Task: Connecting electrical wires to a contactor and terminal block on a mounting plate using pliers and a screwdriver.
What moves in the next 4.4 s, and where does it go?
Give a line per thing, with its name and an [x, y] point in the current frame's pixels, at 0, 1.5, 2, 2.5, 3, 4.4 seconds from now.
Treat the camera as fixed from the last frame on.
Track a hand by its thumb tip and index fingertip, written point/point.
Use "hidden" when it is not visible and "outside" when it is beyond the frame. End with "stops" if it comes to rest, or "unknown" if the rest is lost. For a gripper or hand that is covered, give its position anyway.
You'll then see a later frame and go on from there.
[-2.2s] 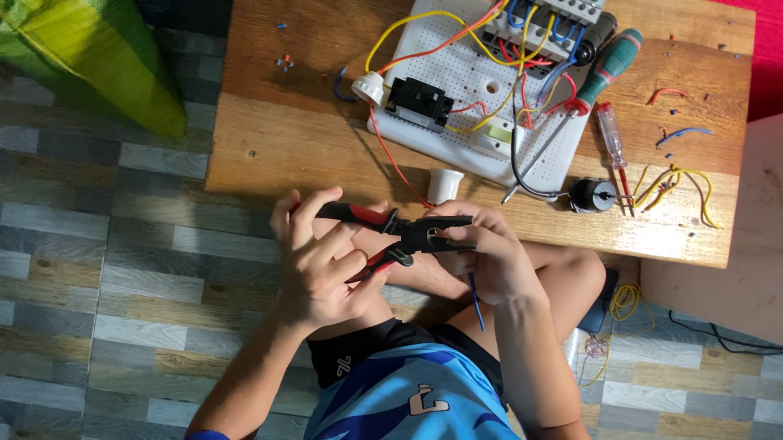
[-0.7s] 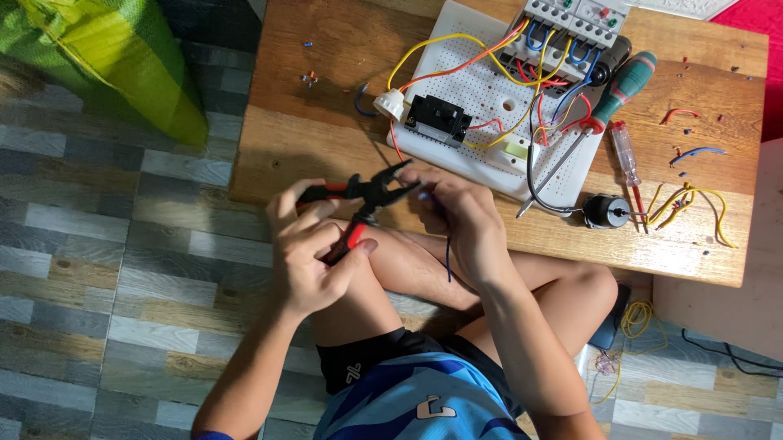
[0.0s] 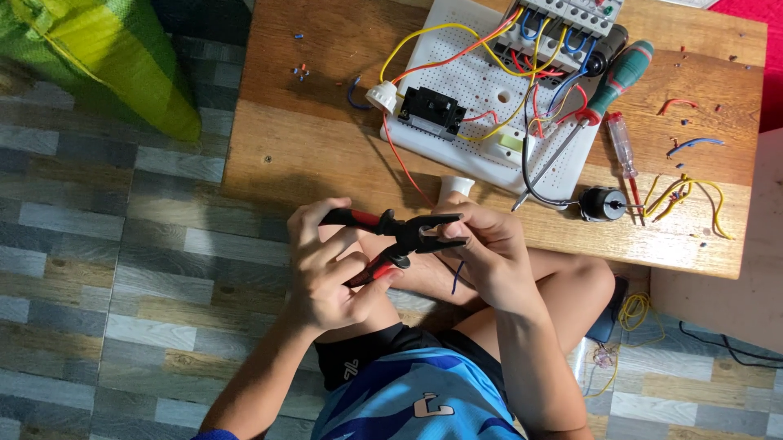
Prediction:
red and black pliers: [398, 237] [381, 220] [355, 186] [347, 174] [351, 179] [351, 204]
blue wire piece: [460, 266] hidden [454, 245] [454, 245] [395, 154] [478, 208]
left hand: [396, 269]/[359, 281] [383, 244]/[382, 230] [368, 222]/[341, 202] [345, 192]/[340, 218] [347, 212]/[332, 238] [389, 227]/[387, 228]
right hand: [444, 218]/[431, 236] [418, 204]/[407, 225] [447, 182]/[426, 195] [445, 182]/[424, 191] [402, 158]/[381, 159] [429, 210]/[427, 202]

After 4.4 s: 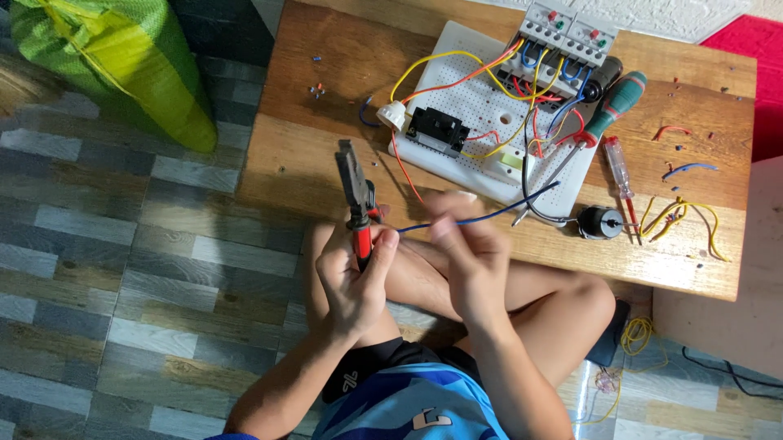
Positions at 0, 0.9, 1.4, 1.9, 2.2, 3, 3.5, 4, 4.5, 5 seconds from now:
red and black pliers: [360, 210] [417, 242] [419, 249] [421, 248] [398, 228] [336, 184] [345, 176] [299, 144] outside outside
blue wire piece: [480, 218] [510, 237] [515, 236] [512, 234] [511, 237] [474, 139] [576, 135] [591, 137] outside [537, 43]
left hand: [395, 233]/[393, 235] [422, 262]/[409, 258] [413, 261]/[410, 258] [411, 259]/[394, 259] [412, 255]/[404, 244] [353, 213]/[348, 216] [350, 219]/[349, 227] [294, 189]/[271, 202] outside [550, 18]/[483, 45]
right hand: [433, 218]/[431, 211] [474, 242]/[473, 237] [479, 242]/[476, 242] [478, 240]/[478, 237] [436, 214]/[440, 209] [410, 157]/[412, 156] [475, 146]/[473, 144] [500, 151]/[490, 151] [580, 28]/[558, 26] [534, 78]/[560, 100]

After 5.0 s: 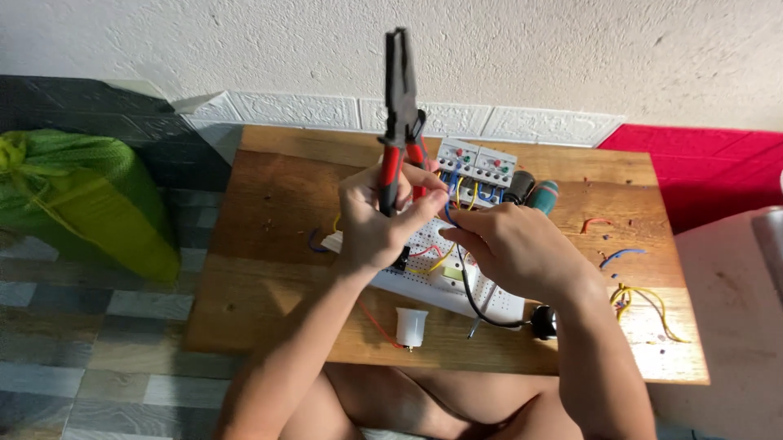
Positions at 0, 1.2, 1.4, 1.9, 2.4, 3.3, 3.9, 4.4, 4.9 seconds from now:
red and black pliers: [401, 132] [464, 174] [471, 184] [478, 191] [479, 189] [482, 191] [483, 195] [486, 203] [485, 203]
blue wire piece: [449, 202] [525, 163] [514, 173] [517, 183] [517, 182] [517, 183] [519, 186] [523, 197] [521, 198]
left hand: [449, 193]/[400, 216] [471, 220]/[458, 224] [480, 232]/[448, 228] [476, 227]/[440, 233] [478, 220]/[453, 227] [487, 222]/[452, 229] [483, 221]/[452, 232] [490, 233]/[453, 241] [483, 231]/[450, 240]
right hand: [453, 229]/[479, 245] [534, 164]/[522, 152] [533, 179]/[519, 176] [520, 183]/[517, 184] [520, 179]/[513, 184] [516, 182]/[510, 187] [532, 188]/[516, 198] [521, 190]/[521, 199] [522, 190]/[521, 203]

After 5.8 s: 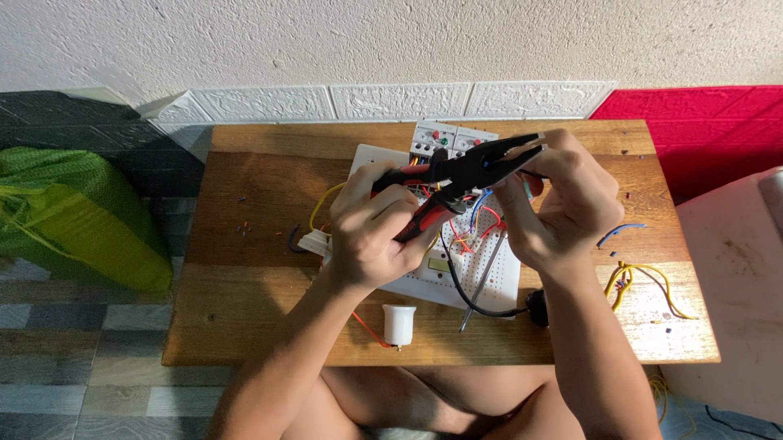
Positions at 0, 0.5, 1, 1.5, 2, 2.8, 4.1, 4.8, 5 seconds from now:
right hand: [489, 156]/[505, 169] [498, 147]/[502, 170] [498, 149]/[506, 170] [496, 151]/[505, 169] [494, 154]/[504, 171] [483, 157]/[493, 180] [496, 152]/[494, 171] [482, 151]/[485, 168] [490, 151]/[491, 170]

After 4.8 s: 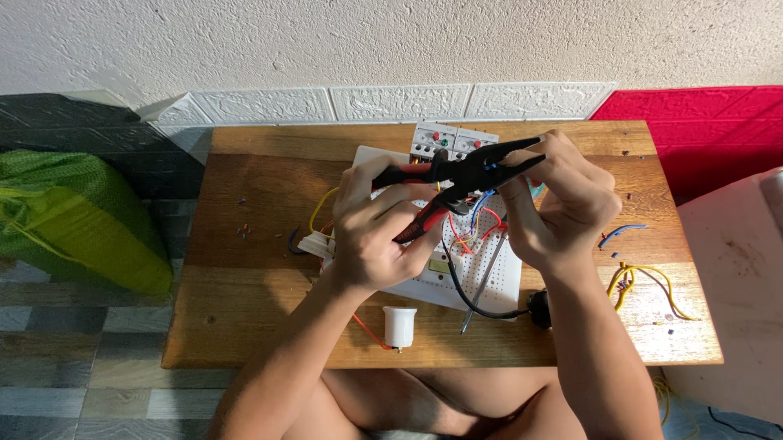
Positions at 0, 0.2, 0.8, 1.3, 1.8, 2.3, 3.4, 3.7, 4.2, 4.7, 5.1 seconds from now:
right hand: [484, 154]/[486, 170] [491, 153]/[492, 172] [492, 155]/[494, 168] [493, 156]/[492, 167] [496, 152]/[494, 175] [497, 152]/[496, 172] [500, 150]/[498, 174] [503, 149]/[499, 174] [500, 144]/[507, 155] [504, 143]/[497, 157] [500, 146]/[499, 161]

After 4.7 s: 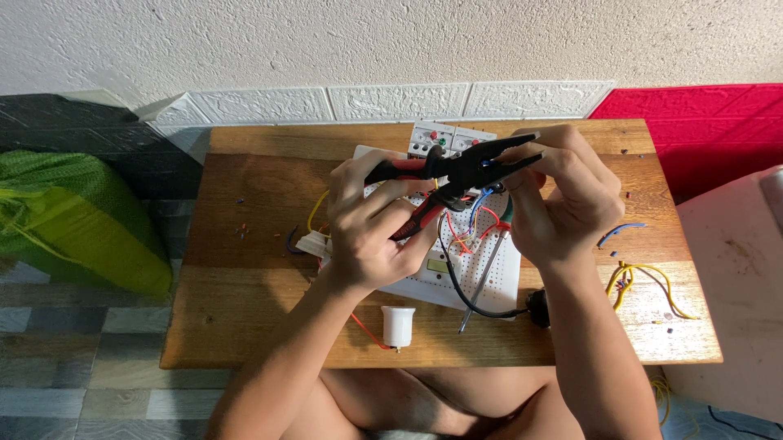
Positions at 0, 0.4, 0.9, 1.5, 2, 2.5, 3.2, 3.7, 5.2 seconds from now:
right hand: [502, 144]/[496, 157] [498, 146]/[497, 162] [498, 148]/[502, 167] [508, 148]/[505, 172] [507, 150]/[500, 175] [495, 150]/[506, 161] [510, 145]/[499, 169] stops

